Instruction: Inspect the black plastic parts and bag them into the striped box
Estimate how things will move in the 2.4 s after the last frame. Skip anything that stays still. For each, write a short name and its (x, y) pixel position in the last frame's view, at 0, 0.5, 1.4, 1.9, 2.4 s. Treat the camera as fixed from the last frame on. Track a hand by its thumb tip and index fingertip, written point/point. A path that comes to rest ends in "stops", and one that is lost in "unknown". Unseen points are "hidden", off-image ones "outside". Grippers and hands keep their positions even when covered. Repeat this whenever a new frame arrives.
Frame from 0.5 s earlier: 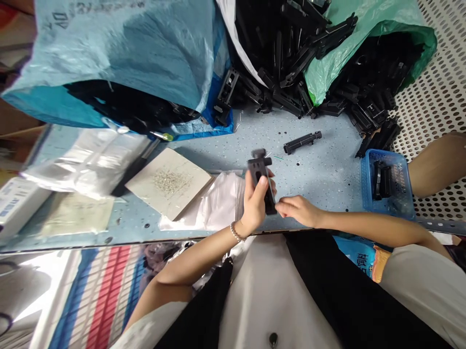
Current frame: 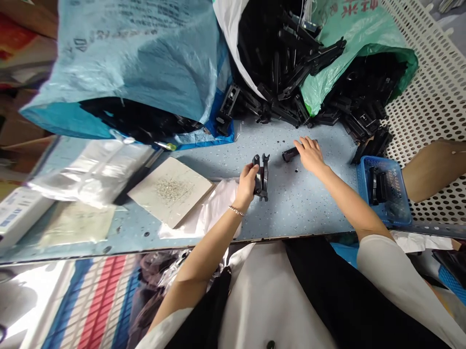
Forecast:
black plastic clamp part: (261, 177) (256, 165) (256, 165) (256, 165) hidden
black plastic clamp part: (295, 151) (273, 174) (274, 198) (264, 178) (261, 176)
left hand: (258, 163)/(256, 165) (276, 175)/(280, 172) (279, 179)/(280, 191) (264, 165)/(272, 171) (262, 169)/(268, 168)
right hand: (301, 152)/(293, 146) (287, 174)/(284, 183) (271, 216)/(281, 213) (275, 203)/(282, 206) (273, 200)/(281, 209)

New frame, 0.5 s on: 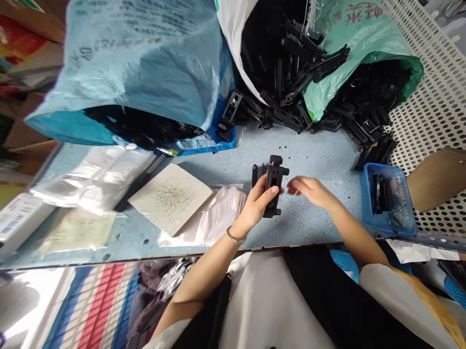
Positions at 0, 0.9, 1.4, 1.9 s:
black plastic clamp part: (274, 186) (275, 210) (265, 191) (261, 189)
left hand: (277, 185)/(281, 180) (280, 187)/(281, 200) (265, 175)/(273, 180) (263, 180)/(269, 177)
right hand: (289, 184)/(286, 192) (272, 226)/(282, 223) (275, 215)/(283, 216) (274, 211)/(281, 219)

